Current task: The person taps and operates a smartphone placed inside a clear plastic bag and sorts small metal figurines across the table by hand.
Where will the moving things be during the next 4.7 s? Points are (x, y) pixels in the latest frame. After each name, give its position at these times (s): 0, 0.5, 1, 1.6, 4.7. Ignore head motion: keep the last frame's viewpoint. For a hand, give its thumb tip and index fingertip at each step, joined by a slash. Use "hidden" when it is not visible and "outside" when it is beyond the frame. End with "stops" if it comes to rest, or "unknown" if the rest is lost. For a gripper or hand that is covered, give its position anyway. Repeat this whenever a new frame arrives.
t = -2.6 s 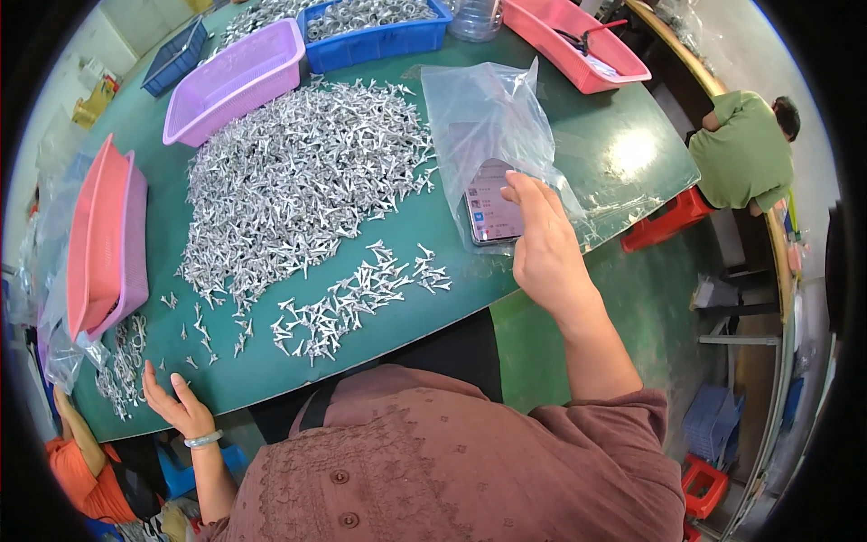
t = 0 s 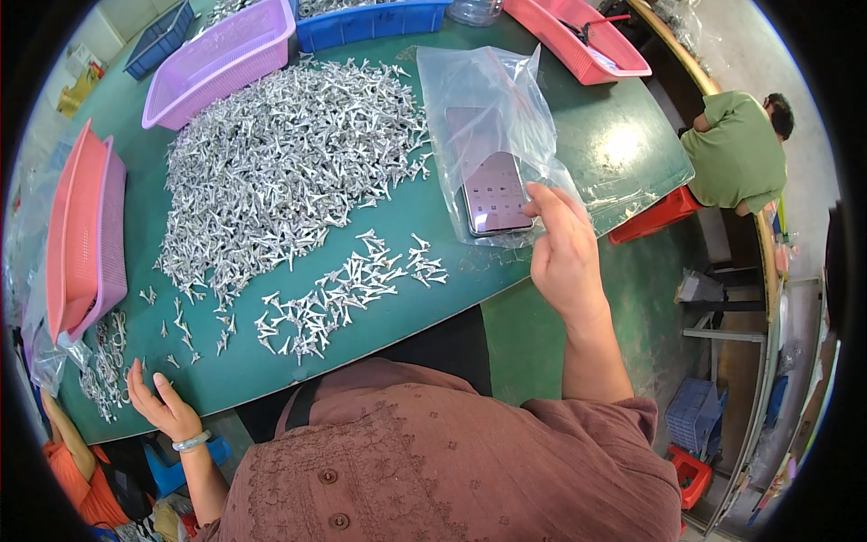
right hand: (545, 230)/(530, 183) (542, 218)/(527, 168) (544, 226)/(516, 173) (466, 300)/(454, 288) (460, 283)/(447, 274)

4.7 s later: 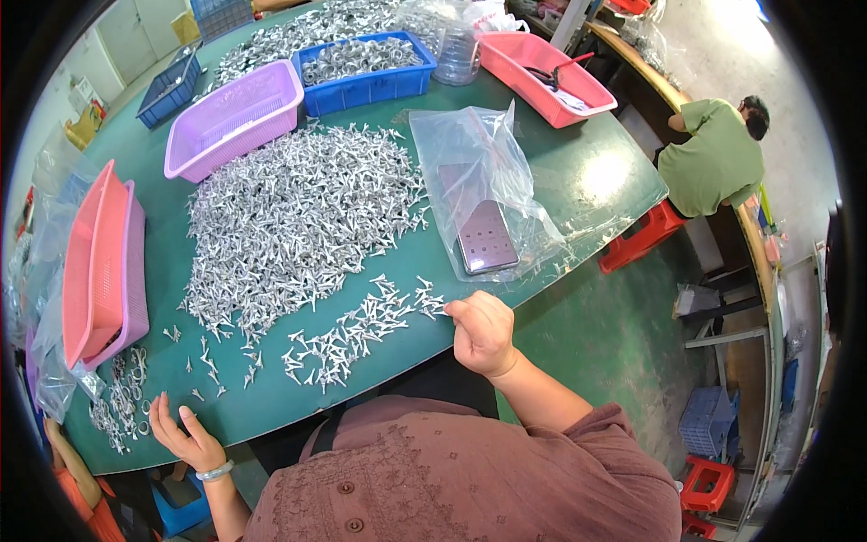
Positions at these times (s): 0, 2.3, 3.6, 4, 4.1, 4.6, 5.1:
right hand: (460, 316)/(448, 307) (459, 318)/(448, 308) (494, 254)/(476, 218) (500, 259)/(480, 227) (503, 255)/(483, 223) (517, 237)/(498, 205) (519, 218)/(500, 172)

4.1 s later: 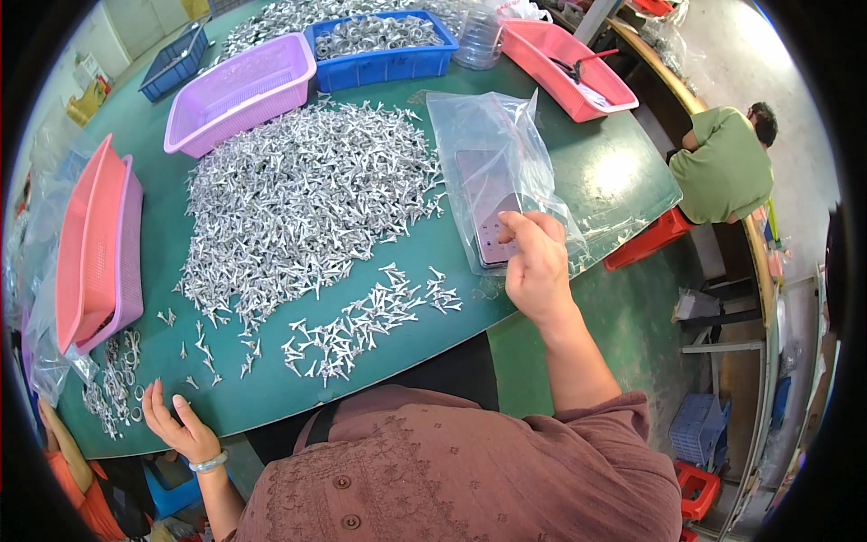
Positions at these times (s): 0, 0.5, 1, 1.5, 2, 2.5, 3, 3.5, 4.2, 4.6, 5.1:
right hand: (518, 250)/(501, 215) (535, 233)/(518, 198) (537, 213)/(522, 163) (480, 215)/(498, 138) (497, 185)/(489, 130) (496, 196)/(484, 137) (491, 194)/(483, 134) (496, 194)/(480, 138) (528, 191)/(503, 139) (528, 227)/(499, 178) (526, 234)/(500, 193)

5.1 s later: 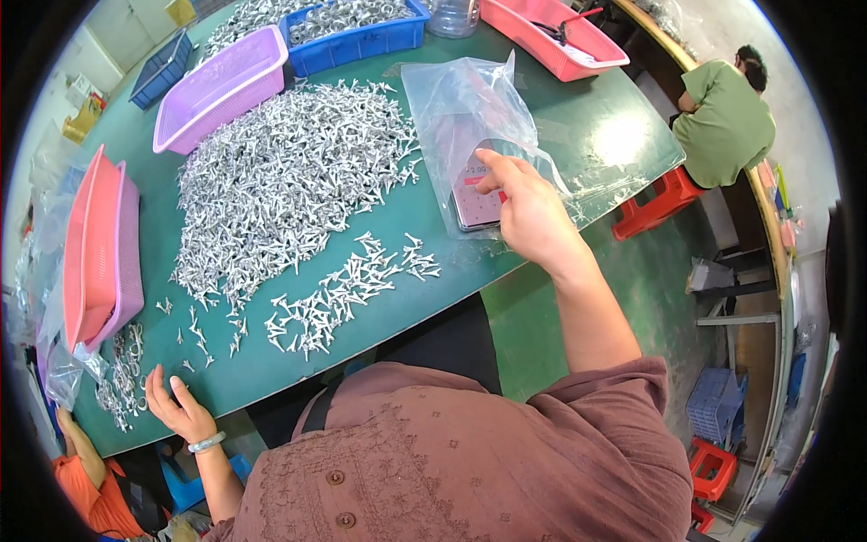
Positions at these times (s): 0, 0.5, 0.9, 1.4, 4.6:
right hand: (511, 195)/(478, 154) (515, 221)/(479, 180) (523, 212)/(489, 166) (516, 197)/(484, 151) (523, 211)/(488, 174)

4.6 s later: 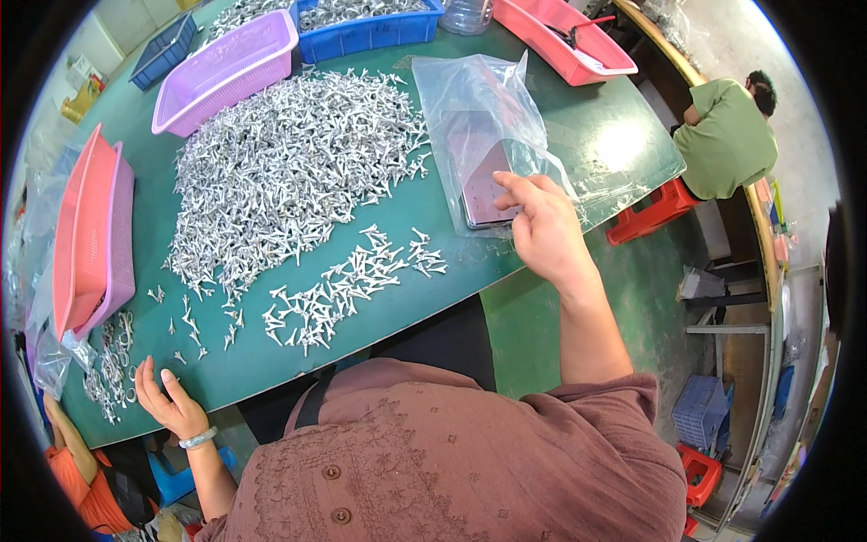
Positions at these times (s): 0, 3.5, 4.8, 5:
right hand: (528, 212)/(496, 173) (449, 305)/(426, 298) (444, 292)/(424, 291) (461, 290)/(439, 286)

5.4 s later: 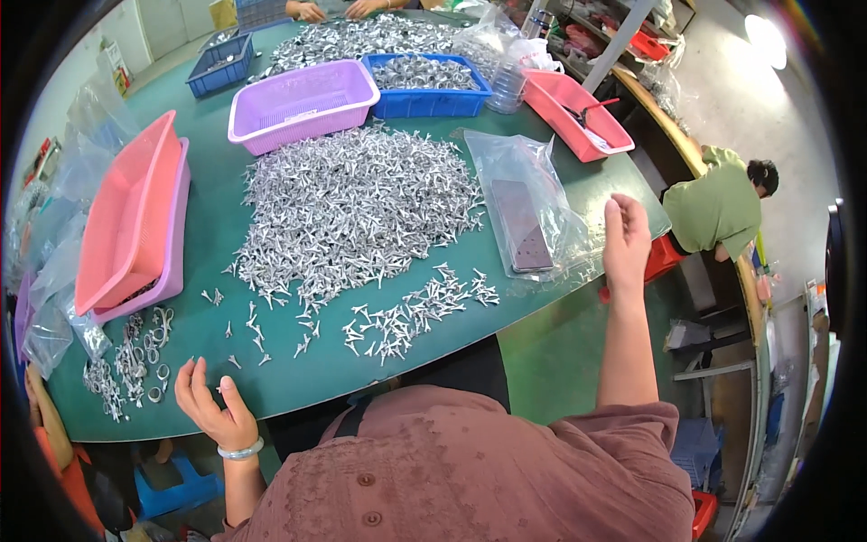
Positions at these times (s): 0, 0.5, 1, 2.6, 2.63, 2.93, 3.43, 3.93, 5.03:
clear plastic bag: (523, 202) (523, 202) (522, 192) (543, 161) (541, 161) (512, 167) stops
smartphone: (520, 225) (520, 225) (523, 215) hidden hidden (502, 172) stops
left hand: (219, 380)/(197, 361) (230, 391)/(205, 368) (233, 393)/(208, 369) (227, 375)/(206, 355) (228, 374)/(207, 353) (247, 370)/(234, 345) unknown
right hand: (603, 202)/(607, 195) (532, 277)/(568, 239) (526, 249)/(559, 212) (530, 166)/(530, 163) (533, 166)/(533, 162) (426, 246)/(414, 232) (332, 328)/(328, 321) (327, 324)/(327, 322) (347, 315)/(318, 306)

